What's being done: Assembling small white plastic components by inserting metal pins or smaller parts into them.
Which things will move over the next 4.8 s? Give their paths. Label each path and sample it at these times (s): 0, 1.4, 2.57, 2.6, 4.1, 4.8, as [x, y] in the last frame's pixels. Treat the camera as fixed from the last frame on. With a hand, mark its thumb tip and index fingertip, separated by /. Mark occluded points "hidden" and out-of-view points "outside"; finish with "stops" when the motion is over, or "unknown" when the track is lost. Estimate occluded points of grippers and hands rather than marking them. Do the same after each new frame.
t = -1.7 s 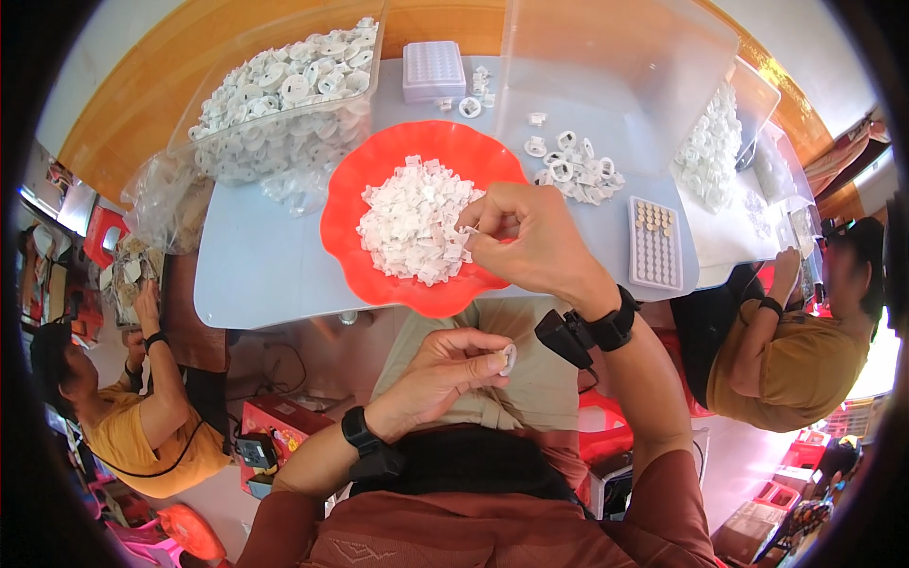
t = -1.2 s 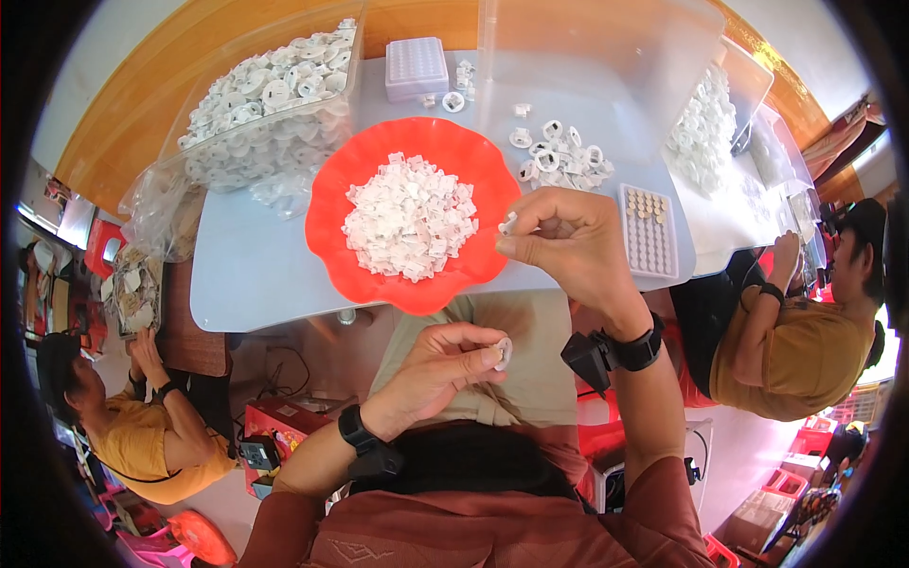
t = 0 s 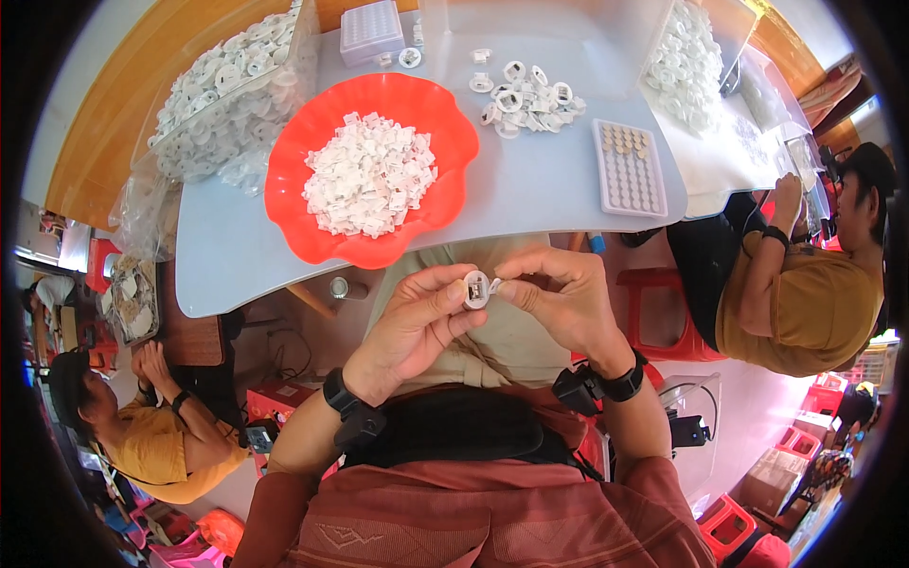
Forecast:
round white plastic housing: [476, 290] [485, 302] [497, 314] stops
small white plastic insert: [494, 285] [492, 300] [502, 310] [502, 310] [508, 312] [511, 313]
left hand: [453, 288]/[471, 269] [462, 295]/[481, 280] [479, 305]/[497, 292] [479, 306]/[497, 294] [486, 308]/[504, 296] [485, 305]/[505, 295]
right hand: [502, 290]/[500, 274] [504, 300]/[502, 291] [516, 311]/[516, 302] [516, 312]/[517, 304] [523, 315]/[524, 309] [526, 314]/[528, 310]

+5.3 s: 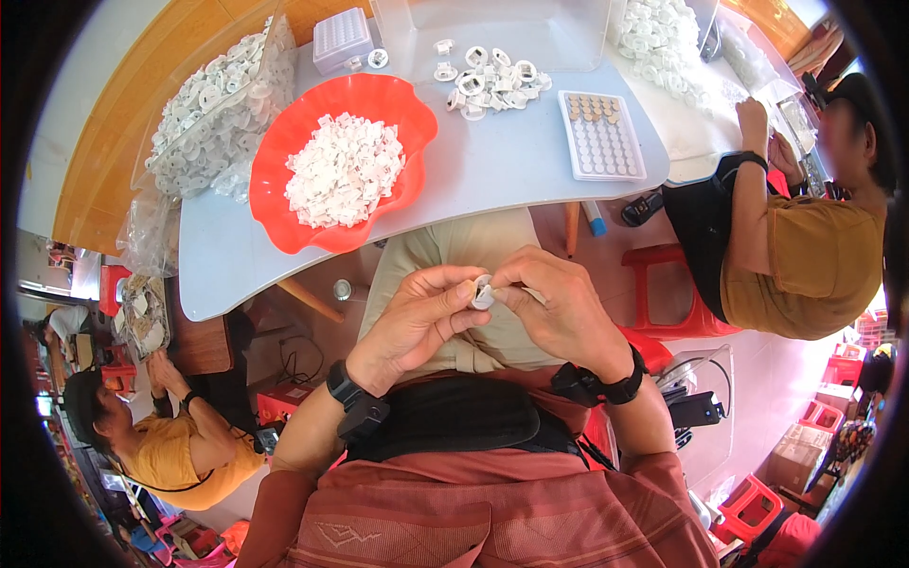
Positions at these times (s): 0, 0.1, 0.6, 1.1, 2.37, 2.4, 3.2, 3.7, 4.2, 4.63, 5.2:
round white plastic housing: [481, 293] [481, 291] [480, 288] [480, 294] [481, 303] [482, 303] [483, 298] [466, 295] [267, 182] [163, 76] [173, 84]
left hand: [462, 285]/[483, 274] [462, 284]/[483, 273] [458, 284]/[478, 271] [459, 285]/[480, 274] [463, 292]/[483, 283] [463, 293]/[483, 283] [467, 293]/[488, 281] [449, 301]/[466, 284] [267, 198]/[269, 167] [165, 84]/[163, 80] [186, 82]/[182, 69]
right hand: [505, 291]/[503, 284] [508, 292]/[506, 283] [515, 286]/[515, 277] [501, 295]/[501, 286] [501, 301]/[499, 292] [500, 301]/[498, 292] [494, 294]/[502, 287] [484, 315]/[484, 284] [483, 318]/[479, 296] stops

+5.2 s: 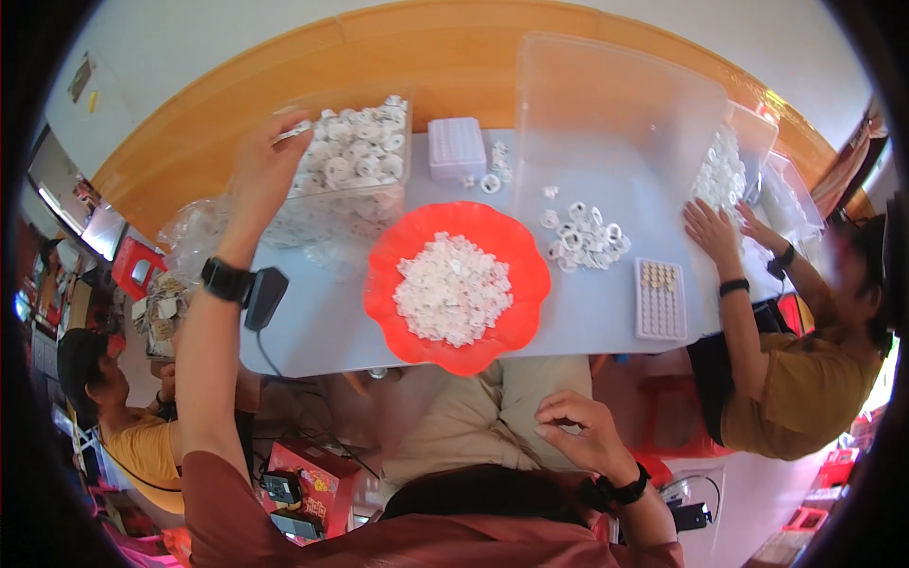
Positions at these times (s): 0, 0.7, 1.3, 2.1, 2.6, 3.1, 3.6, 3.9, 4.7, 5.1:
round white plastic housing: [555, 250] [555, 250] [555, 250] [576, 296] [579, 367] [578, 378] stops
left hand: [311, 137]/[305, 118] [432, 345]/[431, 332] [500, 417]/[503, 409] [530, 405]/[538, 387] [555, 373]/[572, 361] [559, 383]/[572, 364] [554, 382]/[572, 365] [557, 381]/[574, 366] stops
right hand: [543, 432]/[543, 418] [626, 343]/[627, 332] [573, 261]/[564, 243] [583, 311]/[588, 290] [583, 383]/[598, 355] [580, 393]/[599, 367] stops

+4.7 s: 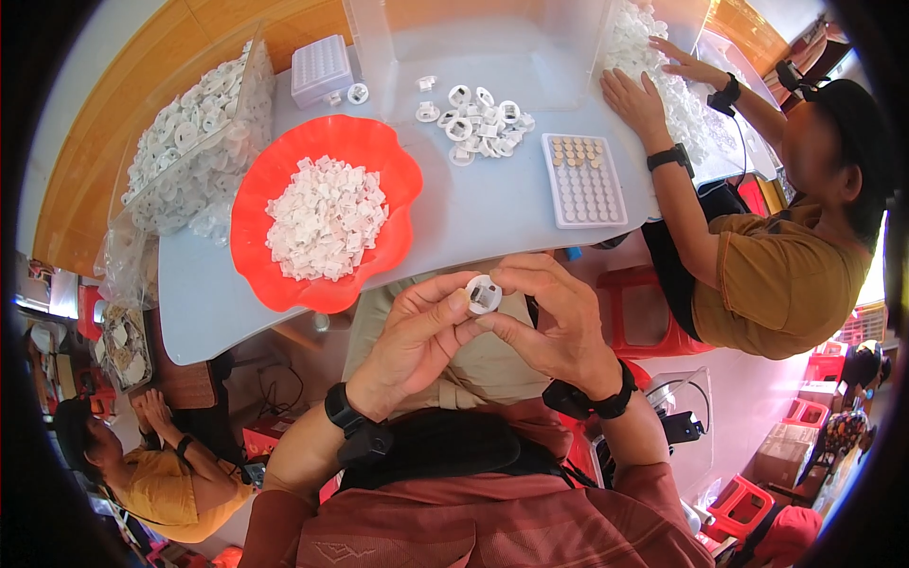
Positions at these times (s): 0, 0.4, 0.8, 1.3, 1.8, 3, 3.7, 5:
round white plastic housing: [483, 295] [485, 293] [477, 286] [482, 292] [484, 296] [485, 286] [488, 292] [500, 306]
small metal button cell: hidden hidden hidden hidden [591, 161] [555, 252] [491, 300] [498, 306]
left hand: [456, 298]/[482, 275] [456, 293]/[483, 273] [449, 287]/[472, 266] [455, 294]/[474, 275] [458, 300]/[476, 278] [462, 288]/[478, 272] [466, 295]/[479, 278] [482, 310]/[492, 293]
right hand: [490, 316]/[496, 278] [492, 316]/[498, 277] [552, 253]/[558, 221] [604, 165]/[602, 148] [600, 169]/[600, 168] [566, 260]/[565, 249] [508, 306]/[504, 296] [533, 283]/[538, 280]

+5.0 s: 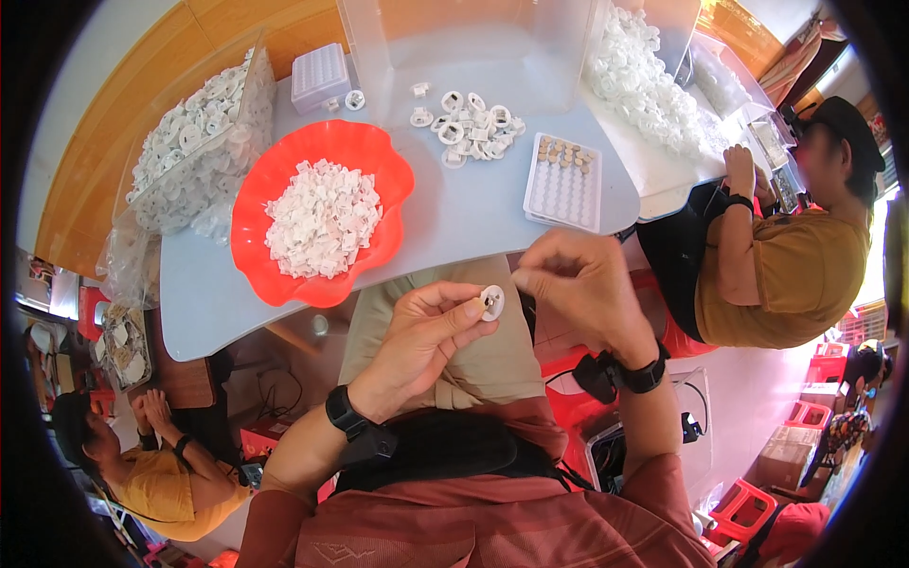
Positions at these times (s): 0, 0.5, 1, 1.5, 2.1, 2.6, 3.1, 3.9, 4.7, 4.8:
small metal button cell: hidden hidden hidden hidden hidden hidden [573, 160] [577, 163] [552, 247] [530, 276]
right hand: [522, 280]/[527, 277] [561, 171]/[557, 146] [530, 191]/[535, 167] [534, 194]/[538, 167] [534, 190]/[537, 165] [581, 167]/[578, 155] [588, 167]/[584, 161] [593, 174]/[587, 164] [563, 256]/[562, 246] [542, 276]/[540, 266]

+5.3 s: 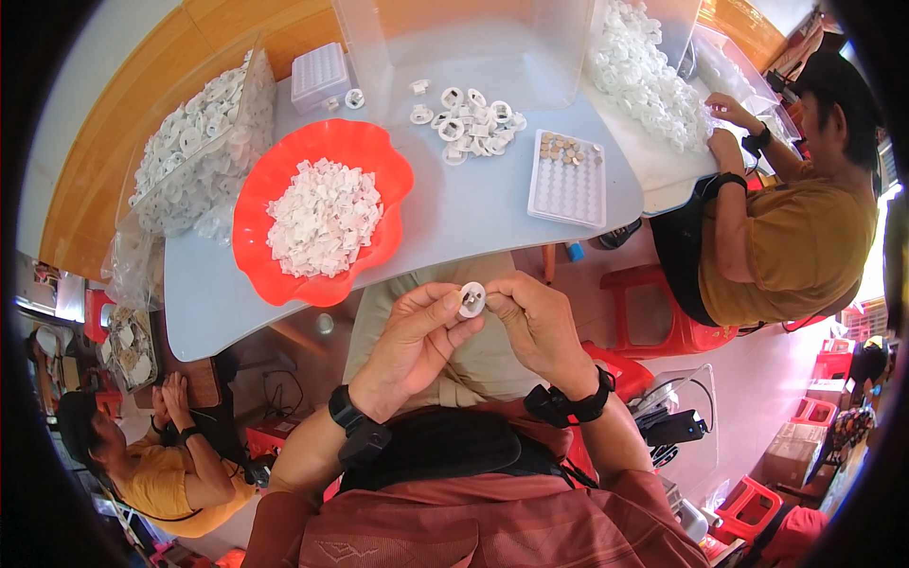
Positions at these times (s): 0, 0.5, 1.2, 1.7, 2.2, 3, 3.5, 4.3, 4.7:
round white plastic housing: [470, 300] [463, 295] [463, 298] [470, 303] [469, 304] [478, 310] [478, 308] [486, 323] [484, 318]
small metal button cell: [487, 295] [480, 302] [480, 315] [487, 308] [474, 307] [479, 313] hidden hidden hidden
left hand: [448, 298]/[460, 293] [438, 293]/[452, 288] [439, 298]/[449, 295] [447, 303]/[454, 298] [450, 306]/[457, 301] [461, 311]/[468, 304] [460, 308]/[471, 300] [469, 327]/[481, 315] [473, 328]/[479, 316]
right hand: [493, 301]/[489, 291] [486, 301]/[482, 293] [484, 320]/[480, 306] [490, 313]/[488, 301] [481, 312]/[485, 299] [486, 317]/[490, 310] [498, 318]/[486, 308] [489, 325]/[493, 315] [494, 329]/[498, 311]

